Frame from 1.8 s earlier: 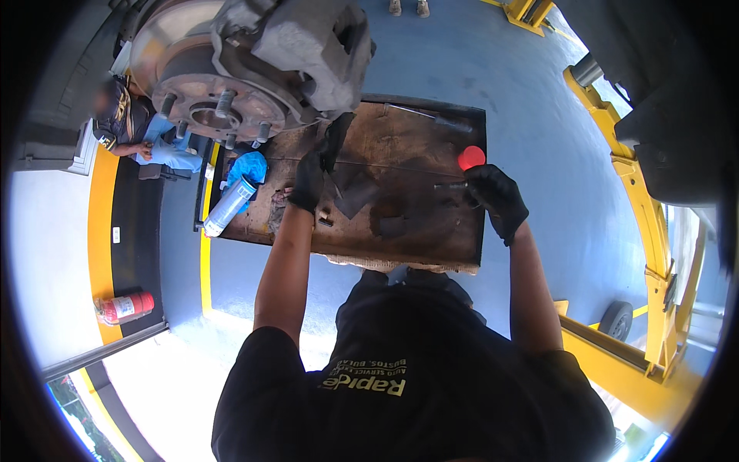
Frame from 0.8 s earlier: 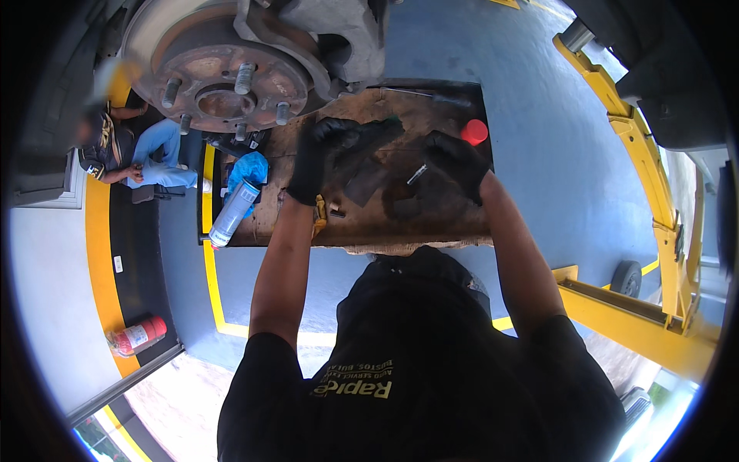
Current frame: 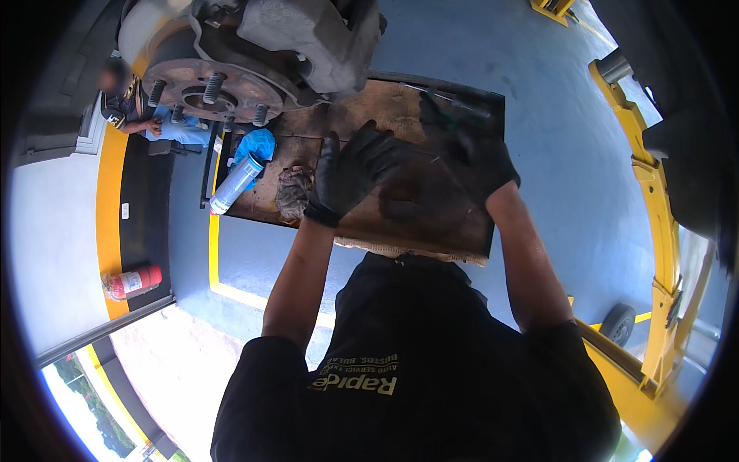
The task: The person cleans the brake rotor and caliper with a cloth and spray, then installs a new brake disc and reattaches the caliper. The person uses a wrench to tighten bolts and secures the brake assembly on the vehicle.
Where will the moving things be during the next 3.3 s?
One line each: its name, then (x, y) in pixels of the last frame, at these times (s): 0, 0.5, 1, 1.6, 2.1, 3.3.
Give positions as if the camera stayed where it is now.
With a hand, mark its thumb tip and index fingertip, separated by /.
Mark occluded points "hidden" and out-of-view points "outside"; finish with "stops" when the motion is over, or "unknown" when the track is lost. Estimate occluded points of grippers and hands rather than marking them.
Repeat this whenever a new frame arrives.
dark green cloth: (453, 125) (374, 190) (334, 203) (315, 218) (308, 198) (319, 218)
metal caliper guide pin: (411, 183) (415, 198) hidden hidden (261, 193) (320, 217)
left hand: (323, 133)/(373, 125) (398, 201)/(402, 176) (291, 192)/(306, 183) (254, 200)/(270, 197) (255, 192)/(275, 195) (304, 199)/(330, 206)
right hand: (440, 147)/(435, 130) (431, 184)/(427, 170) (299, 201)/(297, 175) (263, 203)/(262, 185) (274, 208)/(268, 184) (342, 233)/(331, 205)

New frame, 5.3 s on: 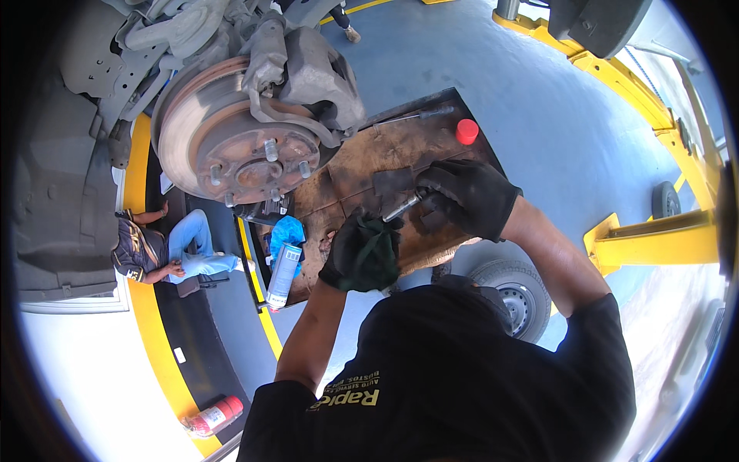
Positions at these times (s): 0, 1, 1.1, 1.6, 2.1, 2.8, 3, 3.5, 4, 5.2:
dark green cloth: (375, 252) hidden hidden (422, 271) (422, 271) (448, 341) (459, 366) (406, 342) (404, 291) (323, 169)
metal caliper guide pin: (404, 207) (443, 205) (444, 213) (463, 316) (440, 331) (474, 358) (472, 371) hidden hidden (306, 271)
left hand: (357, 207)/(389, 215) (381, 281)/(391, 281) (373, 287)/(382, 286) (393, 293)/(394, 299) (411, 266)/(408, 266) (446, 324)/(458, 324) (460, 357)/(468, 352) (417, 333)/(421, 320) (416, 259)/(425, 262) (316, 284)/(319, 274)
right hand: (441, 203)/(423, 182) (469, 204)/(458, 194) (470, 211)/(462, 204) (474, 322)/(466, 324) (443, 336)/(444, 333) (484, 369)/(490, 359) (484, 381)/(490, 372) (427, 335)/(429, 327) (441, 276)/(436, 257) (311, 181)/(312, 178)

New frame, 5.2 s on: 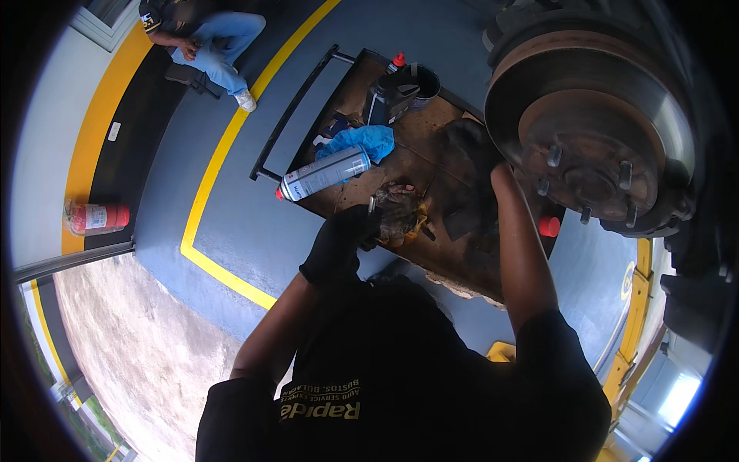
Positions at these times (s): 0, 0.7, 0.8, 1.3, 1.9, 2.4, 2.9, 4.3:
dark green cloth: (464, 139) hidden hidden hidden hidden hidden (503, 218) (503, 218)
metal caliper guide pin: (372, 207) (348, 214) (351, 211) (365, 213) (355, 213) (362, 198) (441, 194) (511, 264)
flat metal grease applicator blade: hidden hidden hidden (428, 76) (436, 89) (443, 100) (489, 205) (538, 285)
left hand: (375, 230)/(378, 220) (340, 224)/(339, 215) (344, 223)/(343, 211) (353, 228)/(353, 211) (345, 226)/(348, 213) (340, 202)/(348, 191) (418, 199)/(416, 189) (503, 259)/(501, 250)
right hand: (447, 135)/(443, 129) (426, 61)/(428, 61) (426, 70)/(429, 68) (435, 76)/(440, 78) (430, 92)/(425, 85) (480, 111)/(480, 106) (517, 243)/(522, 237) (557, 320)/(564, 315)

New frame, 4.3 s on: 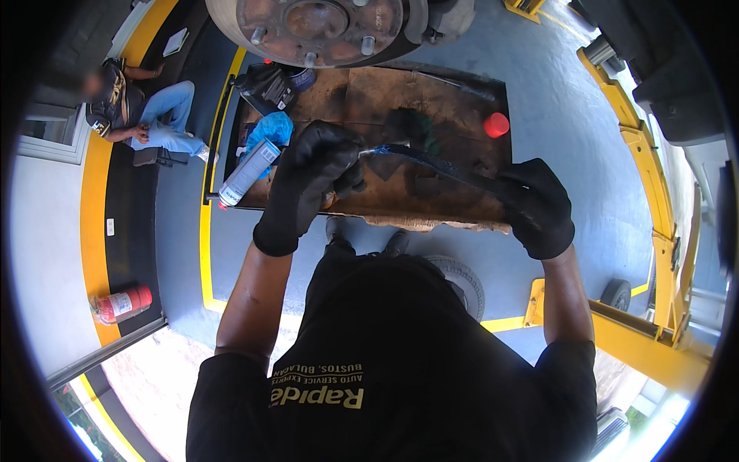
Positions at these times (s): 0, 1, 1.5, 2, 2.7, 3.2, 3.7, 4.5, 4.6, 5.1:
metal caliper guide pin: (371, 151) (351, 151) (351, 153) (328, 159) (282, 175) (260, 184) (271, 170) (297, 130) (306, 133) (310, 138)
flat metal grease applicator blade: (445, 167) (421, 150) (407, 155) (397, 162) (325, 63) (328, 66) (330, 69) (362, 122) (361, 127) (381, 163)
left hand: (347, 148)/(352, 144) (332, 170)/(333, 151) (319, 170)/(327, 153) (303, 176)/(310, 153) (256, 194)/(256, 185) (249, 196)/(246, 185) (256, 181)/(258, 173) (270, 145)/(271, 131) (275, 147)/(276, 130) (272, 153)/(273, 131)
right hand: (508, 202)/(501, 187) (470, 161)/(472, 164) (456, 157)/(456, 157) (446, 162)/(448, 158) (335, 61)/(342, 59) (313, 70)/(313, 67) (362, 71)/(363, 71) (396, 141)/(395, 126) (401, 153)/(399, 132) (450, 199)/(439, 177)

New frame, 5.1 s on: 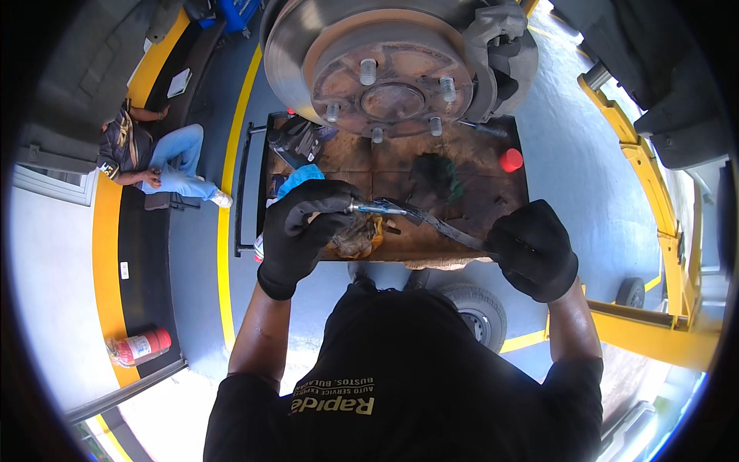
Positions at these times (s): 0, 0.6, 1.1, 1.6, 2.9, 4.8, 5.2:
metal caliper guide pin: (376, 208) (370, 213) (396, 244) (390, 265) (408, 285) (356, 223) (342, 215)
flat metal grease applicator blade: (445, 229) (484, 202) (454, 225) (451, 251) (454, 260) (407, 207) (394, 201)
left hand: (338, 222)/(341, 202) (334, 227)/(334, 208) (364, 260)/(363, 253) (363, 279)/(360, 281) (373, 286)/(371, 272) (345, 240)/(344, 222) (325, 234)/(325, 219)
right hand: (500, 253)/(497, 240) (542, 233)/(537, 225) (506, 222)/(505, 219) (502, 231)/(502, 227) (503, 227)/(491, 219) (448, 200)/(450, 195) (436, 189)/(441, 187)

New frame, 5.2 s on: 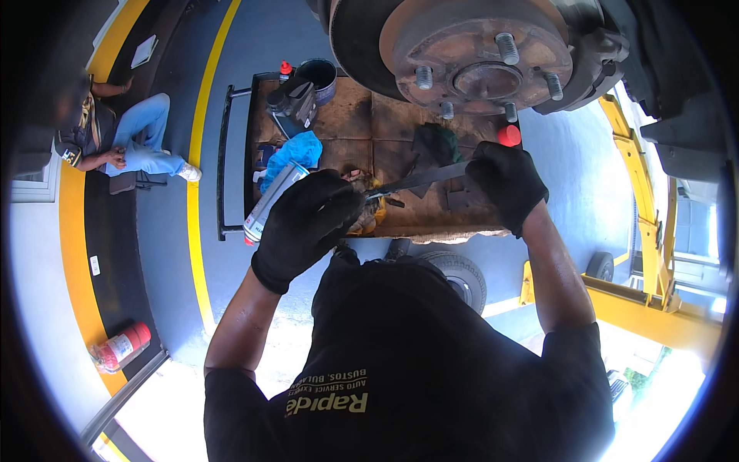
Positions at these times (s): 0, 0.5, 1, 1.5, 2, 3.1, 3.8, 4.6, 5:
metal caliper guide pin: (373, 195) (322, 183) (307, 206) (408, 175) hidden hidden hidden hidden hidden
gray brake caliper: (600, 69) (600, 69) (600, 69) (600, 69) (601, 62) (641, 89) (637, 91) (641, 96) (651, 87)
left hand: (350, 217)/(356, 201) (304, 206)/(299, 192) (295, 224)/(287, 212) (394, 176)/(399, 169) (433, 86)/(443, 88) (472, 28)/(487, 34) (447, 26)/(471, 21) (503, 37)/(512, 46) (471, 47)/(494, 40)
right hand: (473, 169)/(476, 167) (425, 119)/(428, 106) (344, 94)/(344, 83) (546, 64)/(525, 53) (554, 8)/outside outside outside outside (588, 1)/outside

